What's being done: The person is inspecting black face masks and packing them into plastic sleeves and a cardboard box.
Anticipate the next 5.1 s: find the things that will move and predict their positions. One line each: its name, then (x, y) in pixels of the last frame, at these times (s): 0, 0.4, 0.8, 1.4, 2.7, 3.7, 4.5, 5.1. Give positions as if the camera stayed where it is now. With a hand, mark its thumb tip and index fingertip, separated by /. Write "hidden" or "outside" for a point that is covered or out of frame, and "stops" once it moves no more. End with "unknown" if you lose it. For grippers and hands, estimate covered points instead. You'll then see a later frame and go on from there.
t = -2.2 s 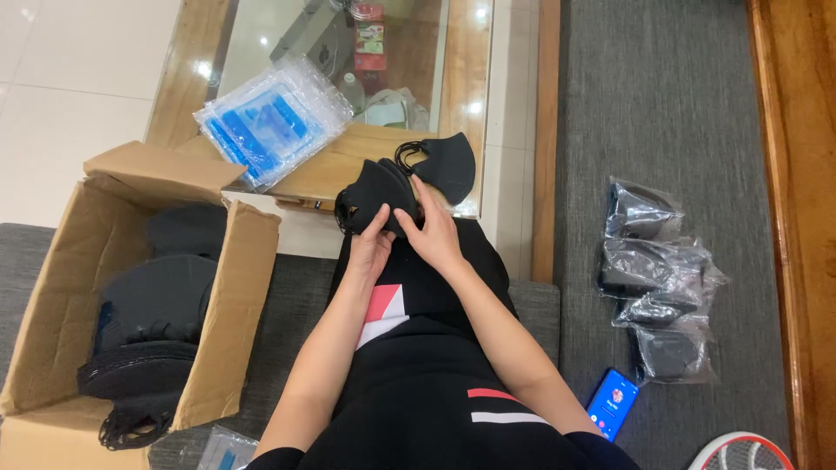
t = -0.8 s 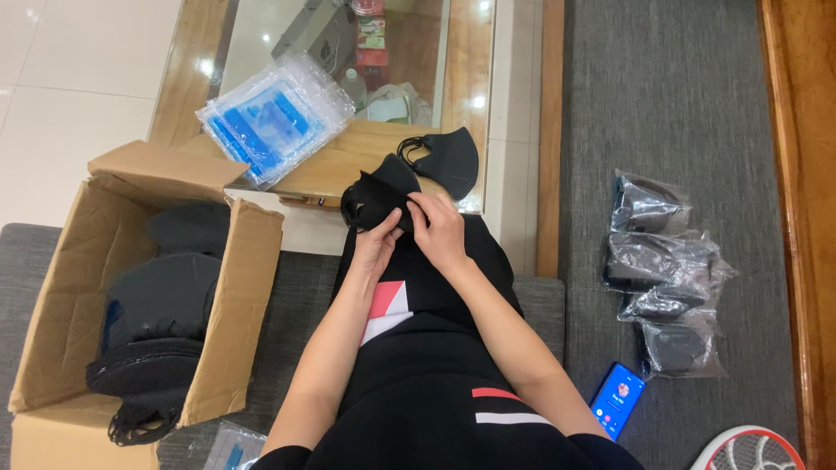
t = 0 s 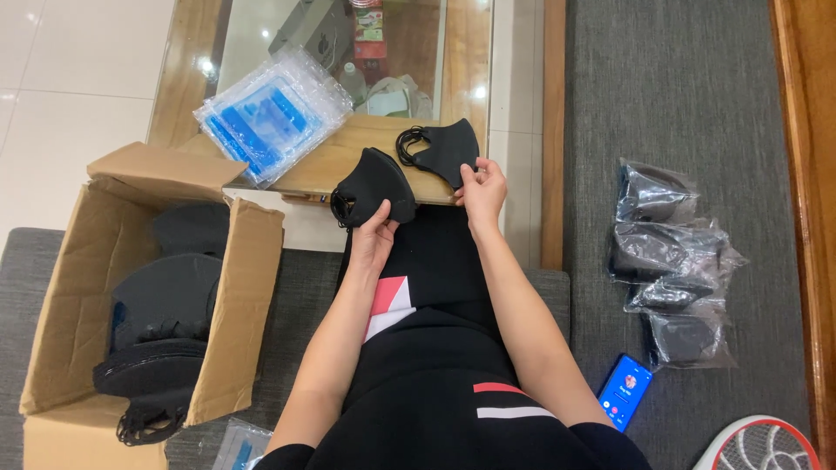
black face mask: (374, 191) (374, 190) (376, 190) (380, 188) (378, 187) (447, 151) stops
left hand: (387, 201)/(378, 185) (389, 201)/(381, 187) (390, 202)/(381, 188) (394, 203)/(386, 187) (397, 204)/(388, 194) (389, 202)/(382, 190) (393, 204)/(384, 189) (403, 211)/(393, 198)
right hand: (466, 167)/(473, 162) (467, 167)/(478, 157) (465, 167)/(479, 153) (402, 201)/(414, 170) (403, 203)/(401, 193) (468, 168)/(473, 163) (448, 175)/(457, 160) (405, 204)/(416, 167)

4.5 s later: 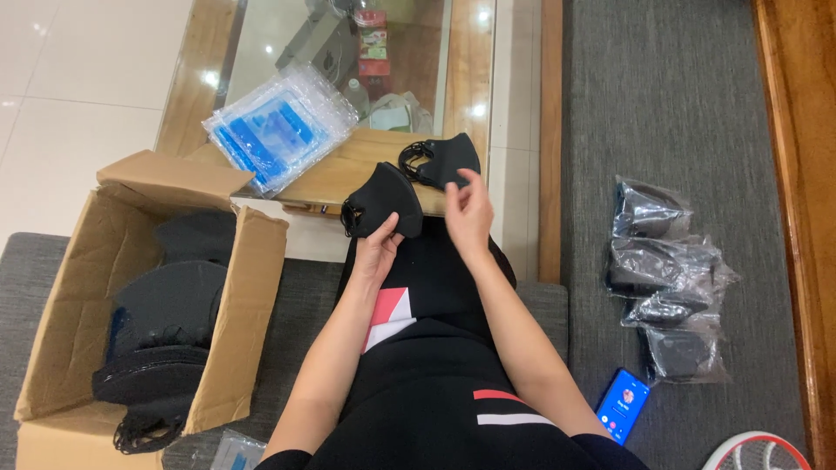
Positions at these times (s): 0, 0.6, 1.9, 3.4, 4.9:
black face mask: (383, 201) (387, 200) (381, 199) (445, 162) (454, 161)
left hand: (395, 214)/(386, 200) (404, 222)/(395, 209) (402, 217)/(390, 208) (397, 216)/(385, 200) (414, 226)/(406, 212)
right hand: (449, 187)/(458, 173) (407, 214)/(419, 178) (406, 213)/(408, 203) (461, 182)/(479, 169) (405, 192)/(403, 190)

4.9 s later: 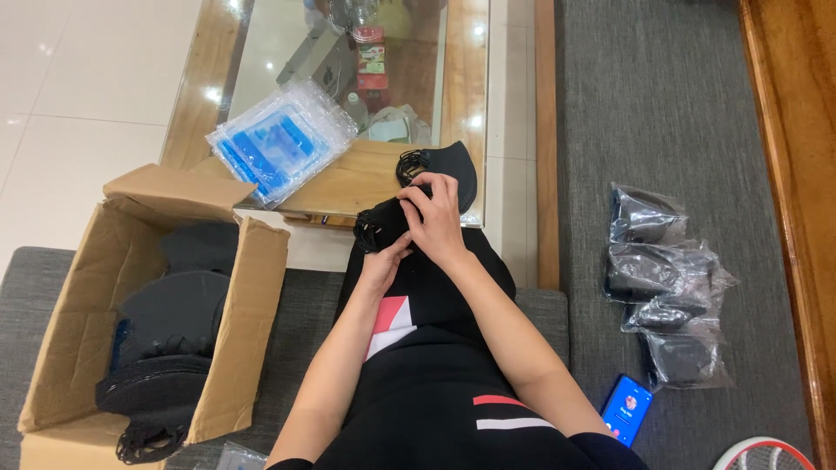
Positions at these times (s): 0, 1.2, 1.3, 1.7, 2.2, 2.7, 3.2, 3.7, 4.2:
black face mask: (387, 219) (393, 202) (408, 184) (444, 169) stops
left hand: (413, 233)/(405, 220) (399, 223)/(391, 211) (396, 224)/(391, 215) (389, 221)/(383, 210) (395, 223)/(388, 213) (398, 225)/(390, 214) (405, 227)/(397, 215) (413, 232)/(403, 217) (416, 233)/(407, 217)
right hand: (404, 199)/(402, 198) (422, 207)/(424, 196) (436, 197)/(439, 190) (465, 186)/(469, 180) (465, 187)/(478, 175) (466, 188)/(475, 178) (411, 219)/(421, 187) (404, 209)/(405, 173) (404, 205)/(403, 207)

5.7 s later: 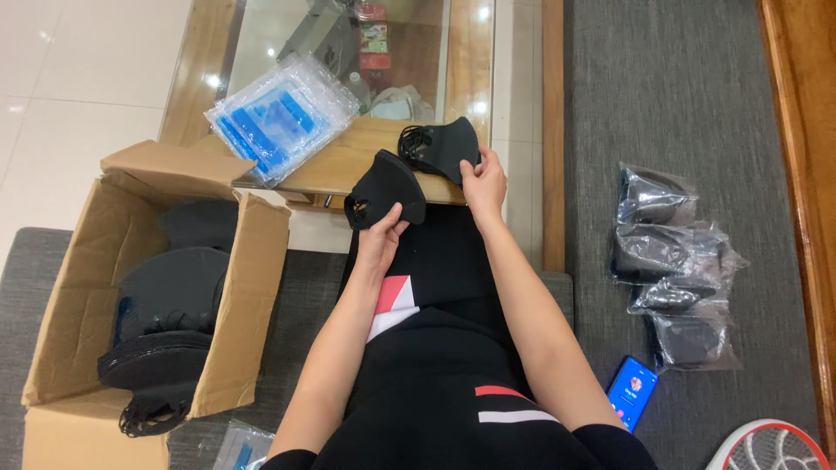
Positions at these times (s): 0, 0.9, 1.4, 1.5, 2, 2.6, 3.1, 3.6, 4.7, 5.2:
black face mask: (387, 191) (389, 192) (394, 192) (396, 192) (391, 196) (390, 200) (395, 189) (446, 130) (451, 150) (458, 148)
left hand: (400, 205)/(387, 188) (403, 204)/(388, 185) (407, 208)/(398, 193) (410, 211)/(399, 192) (417, 214)/(404, 192) (417, 214)/(404, 195) (410, 211)/(395, 193) (398, 205)/(389, 194) (404, 209)/(391, 192) (409, 209)/(395, 190)
right hand: (463, 163)/(481, 150) (462, 163)/(478, 144) (412, 203)/(428, 168) (417, 202)/(432, 168) (415, 185)/(418, 149) (413, 192)/(408, 184) (420, 205)/(421, 195) (457, 163)/(457, 159) (467, 170)/(484, 154) (422, 202)/(432, 170)

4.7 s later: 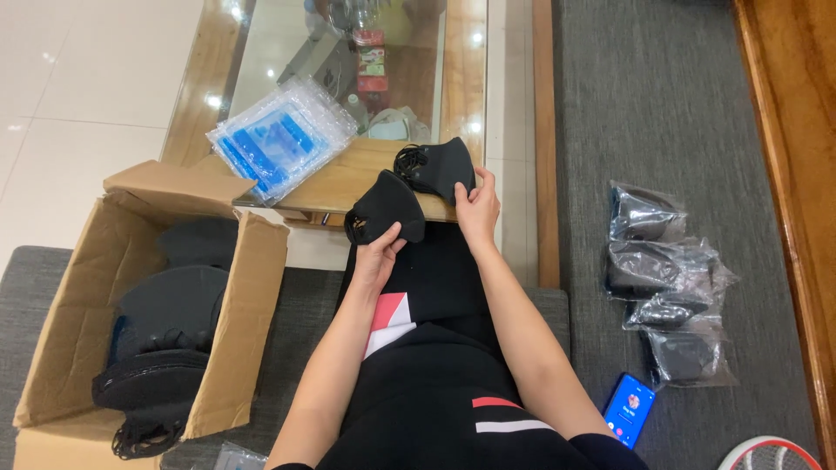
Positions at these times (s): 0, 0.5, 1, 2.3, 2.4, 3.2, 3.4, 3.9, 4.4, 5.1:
black face mask: (385, 209) (392, 210) (389, 216) (420, 163) (438, 152) (443, 167) stops
left hand: (399, 225)/(386, 208) (404, 225)/(390, 206) (414, 231)/(402, 212) (395, 224)/(383, 208) (391, 223)/(381, 209) (395, 223)/(383, 208) (396, 224)/(384, 208) (397, 226)/(384, 208) (406, 226)/(394, 209) (416, 228)/(405, 215)
right hand: (460, 186)/(477, 171) (416, 217)/(426, 187) (407, 202)/(401, 179) (443, 185)/(446, 180) (455, 182)/(454, 179) (458, 189)/(480, 175) (454, 189)/(475, 176) (454, 190)/(479, 176) (419, 217)/(426, 188) (411, 203)/(407, 200)

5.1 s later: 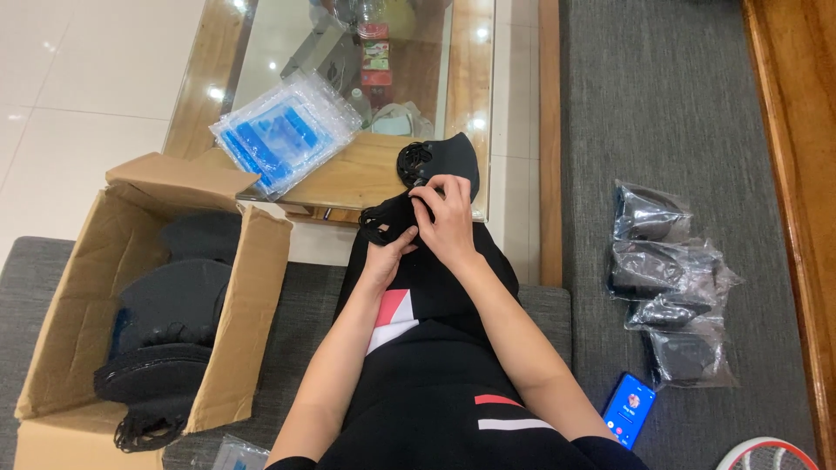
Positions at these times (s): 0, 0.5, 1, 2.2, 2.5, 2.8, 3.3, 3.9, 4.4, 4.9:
black face mask: (391, 215) (390, 201) (402, 188) (446, 161) (450, 164) (450, 164) (450, 164) (450, 164) hidden hidden
black face mask: hidden hidden hidden (390, 205) (395, 207) (396, 208) (390, 216) (394, 201) (445, 158) (449, 159)
left hand: (420, 223)/(409, 210) (405, 216)/(394, 202) (404, 218)/(393, 206) (404, 220)/(390, 202) (407, 220)/(395, 203) (413, 225)/(401, 208) (417, 228)/(407, 209) (409, 224)/(394, 205) (398, 220)/(386, 207) (400, 222)/(390, 209)
right hand: (416, 197)/(412, 194) (414, 219)/(411, 208) (430, 191)/(433, 182) (463, 183)/(473, 164) (419, 214)/(424, 182) (417, 209)/(425, 171) (410, 199)/(405, 196) (422, 218)/(420, 210) (465, 176)/(472, 169) (462, 182)/(476, 164)

